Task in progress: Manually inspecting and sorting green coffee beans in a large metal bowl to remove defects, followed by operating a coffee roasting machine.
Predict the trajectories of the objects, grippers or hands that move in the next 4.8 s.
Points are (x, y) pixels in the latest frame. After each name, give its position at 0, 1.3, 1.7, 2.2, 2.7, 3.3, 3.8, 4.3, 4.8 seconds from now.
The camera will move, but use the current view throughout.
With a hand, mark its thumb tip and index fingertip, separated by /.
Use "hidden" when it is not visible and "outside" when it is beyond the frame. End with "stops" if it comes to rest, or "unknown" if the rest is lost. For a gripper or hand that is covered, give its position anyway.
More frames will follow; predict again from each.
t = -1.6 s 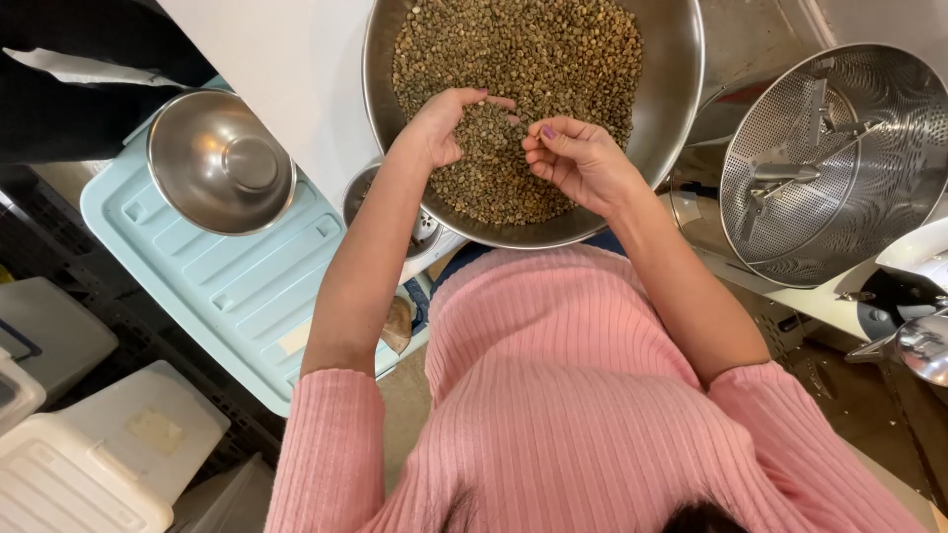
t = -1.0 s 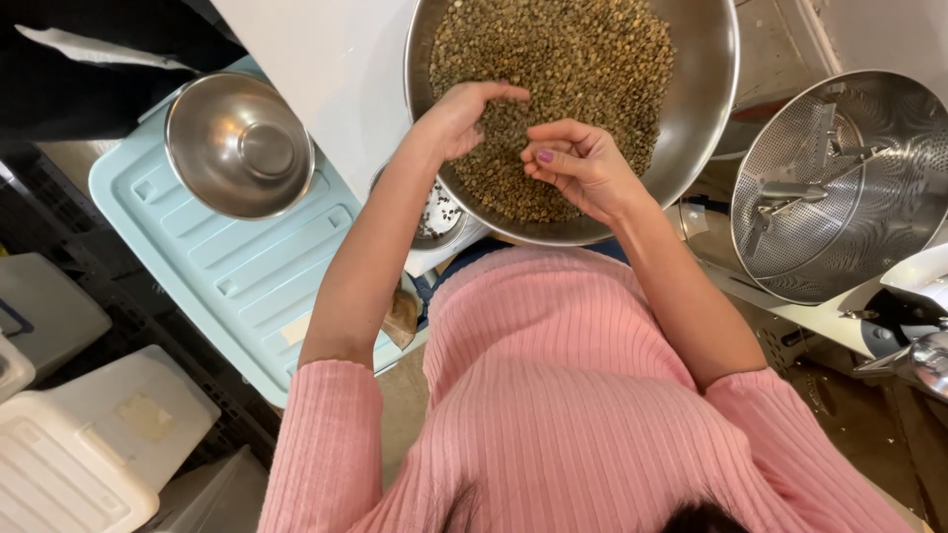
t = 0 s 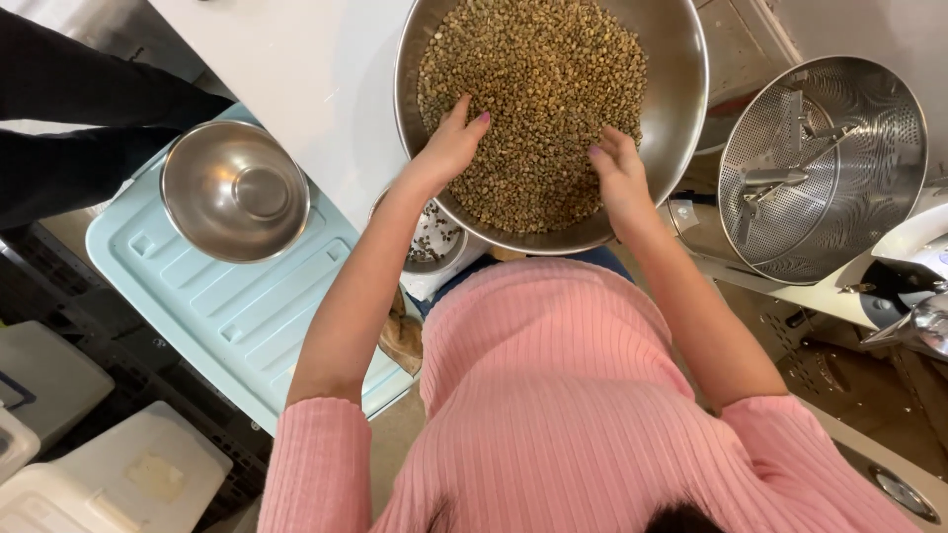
handful of green coffee beans: (533, 133) (533, 132) (532, 132) (529, 130) (554, 134) (558, 147) (560, 138) stops
left hand: (487, 111)/(465, 94) (500, 92)/(504, 101) (492, 98)/(519, 101) (486, 98)/(506, 102) (514, 109)/(526, 101) (538, 134)/(548, 123) (537, 127)/(541, 117) (543, 129)/(541, 128) (540, 115)/(545, 120)
right hand: (594, 148)/(605, 128) (582, 97)/(548, 104) (579, 100)/(547, 104) (581, 97)/(549, 105) (578, 100)/(547, 105) (573, 111)/(542, 118) (575, 100)/(540, 108) stops

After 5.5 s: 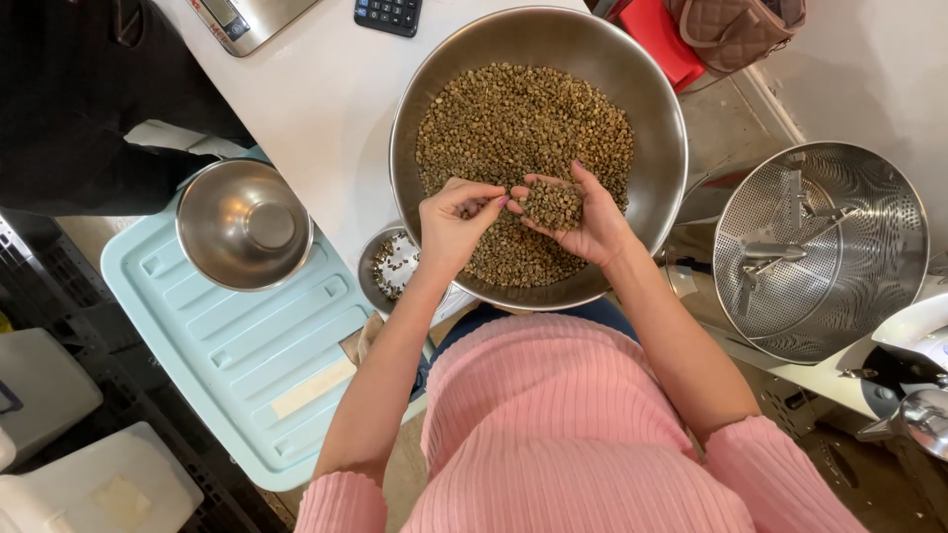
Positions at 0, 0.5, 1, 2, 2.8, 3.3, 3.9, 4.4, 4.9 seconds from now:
handful of green coffee beans: (552, 204) (551, 206) (550, 206) (519, 176) (511, 195) (518, 198) (525, 204) stops
left hand: (500, 196)/(504, 185) (502, 200)/(507, 181) (496, 205)/(505, 193) (388, 276)/(377, 250) (382, 233)/(366, 211) (389, 233)/(379, 213) (498, 206)/(497, 199) (520, 196)/(517, 190) (514, 199)/(515, 197)
right hand: (573, 161)/(523, 177) (575, 161)/(522, 177) (578, 159)/(520, 177) (606, 113)/(612, 120) (504, 147)/(515, 183) (522, 150)/(484, 177) (526, 161)/(490, 182) (546, 167)/(516, 186) (542, 157)/(498, 182)

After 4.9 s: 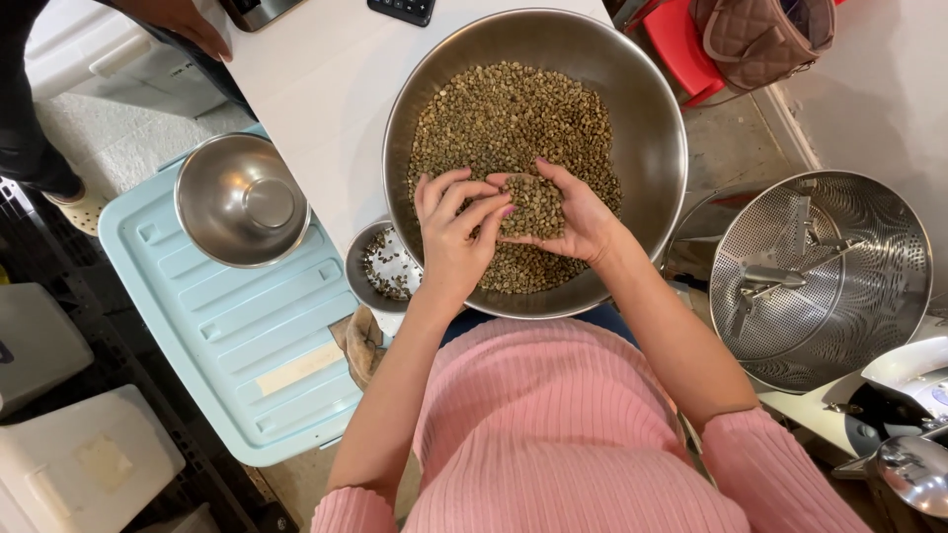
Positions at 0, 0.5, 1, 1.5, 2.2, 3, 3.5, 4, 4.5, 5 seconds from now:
handful of green coffee beans: (530, 206) (530, 211) (534, 207) (517, 178) (517, 178) (517, 178) (505, 215) (497, 207) stops
left hand: (508, 202)/(509, 200) (528, 222)/(524, 218) (517, 225)/(521, 217) (476, 224)/(480, 216) (471, 215)/(469, 195) (475, 173)/(445, 174) (500, 151)/(478, 173) (500, 157)/(481, 179) (487, 174)/(510, 177) (489, 172)/(505, 178)
right hand: (543, 161)/(496, 182) (560, 178)/(519, 195) (544, 160)/(491, 178) (492, 234)/(487, 199) (519, 227)/(514, 217) (534, 178)/(542, 170) (536, 176)/(522, 182) (537, 191)/(519, 180) stops

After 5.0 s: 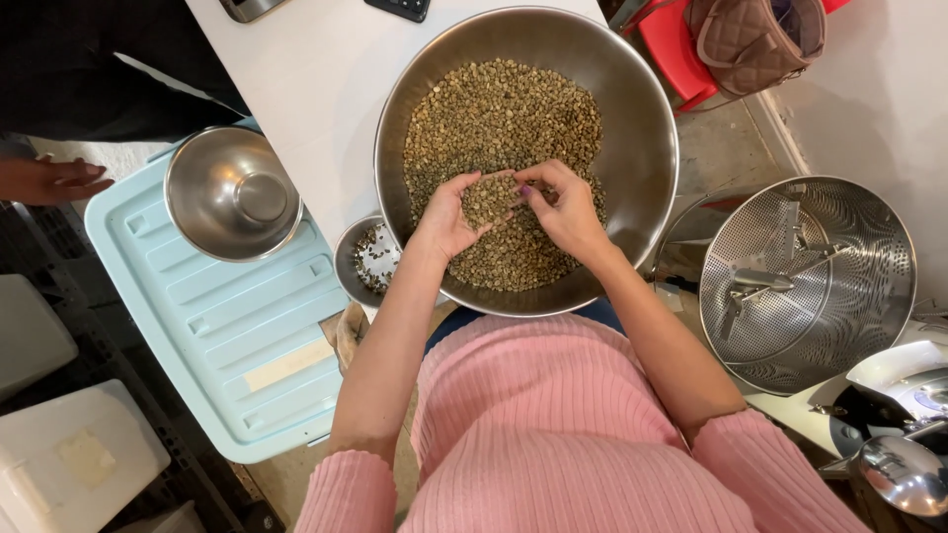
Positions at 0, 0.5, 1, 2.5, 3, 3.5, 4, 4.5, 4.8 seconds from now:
handful of green coffee beans: (489, 200) (488, 201) (490, 199) (486, 197) (491, 178) (491, 178) (491, 178) (516, 149) (524, 155)
left hand: (482, 167)/(498, 174) (475, 174)/(500, 178) (471, 181)/(490, 184) (474, 177)/(497, 174) (453, 159)/(474, 161) (394, 166)/(408, 155) (438, 135)/(421, 118) (483, 97)/(467, 112) (496, 116)/(477, 143)
right hand: (531, 186)/(515, 178) (519, 198)/(512, 191) (502, 214)/(500, 206) (517, 193)/(507, 202) (503, 215)/(500, 210) (383, 273)/(375, 268) (576, 160)/(570, 148) (562, 123)/(564, 128) (557, 131)/(555, 133)

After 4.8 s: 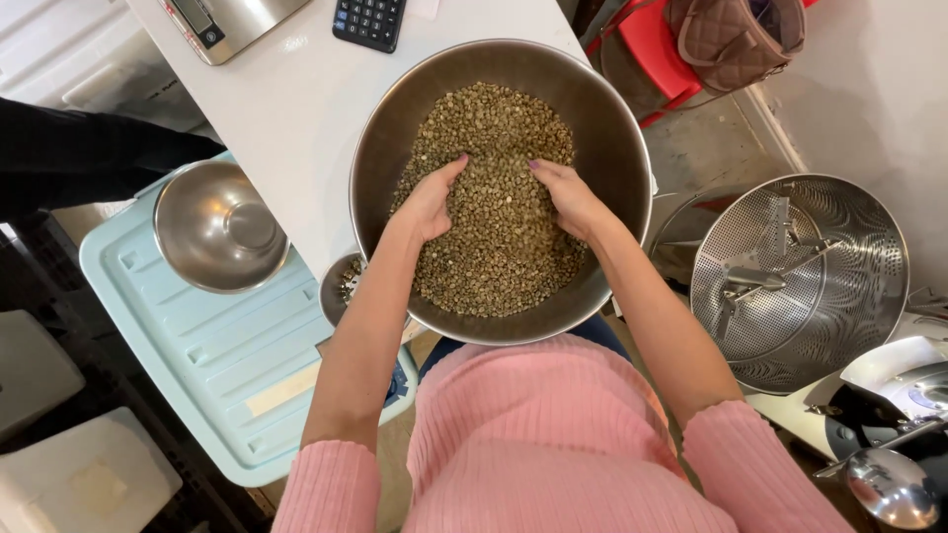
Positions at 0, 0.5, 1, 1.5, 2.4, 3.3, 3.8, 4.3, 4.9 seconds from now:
handful of green coffee beans: (496, 192) (482, 199) (474, 200) (469, 206) (466, 206) (468, 207) (469, 213) (467, 225) (501, 247)
left hand: (470, 151)/(455, 172) (467, 157)/(462, 176) (462, 159)/(493, 172) (461, 163)/(483, 173) (455, 164)/(491, 174) (460, 164)/(488, 167) (460, 170)/(481, 174) (468, 187)/(476, 185) (492, 216)/(513, 201)
right hand: (531, 162)/(531, 160) (522, 178)/(508, 162) (519, 192)/(504, 176) (521, 199)/(506, 188) (506, 214)/(496, 206) (507, 214)/(500, 213) (500, 228)/(489, 192) (506, 223)/(493, 220) (515, 210)/(513, 205)

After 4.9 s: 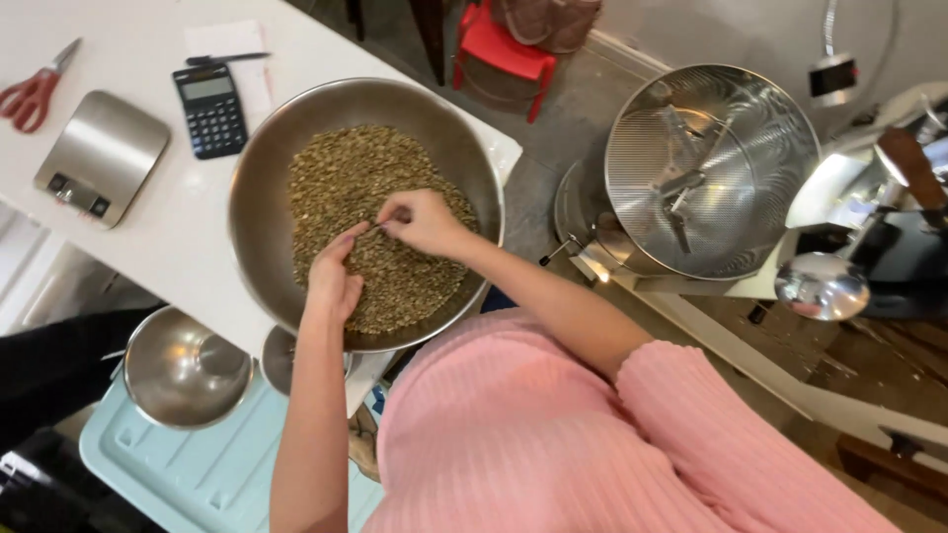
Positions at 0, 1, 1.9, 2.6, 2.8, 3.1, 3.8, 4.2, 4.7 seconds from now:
handful of green coffee beans: (373, 258) (346, 240) (346, 240) (350, 245) (353, 246) (345, 242) (348, 247) stops
left hand: (352, 235)/(369, 216) (318, 246)/(338, 235) (283, 252)/(293, 249) (315, 220)/(331, 241) (312, 220)/(337, 236) (315, 228)/(348, 223) stops
right hand: (386, 224)/(381, 221) (390, 239)/(376, 237) (315, 321)/(301, 319) (354, 210)/(375, 212) (352, 200)/(381, 204) (334, 199)/(355, 204) (364, 230)/(347, 214) (351, 251)/(342, 243) (347, 248)/(349, 252)

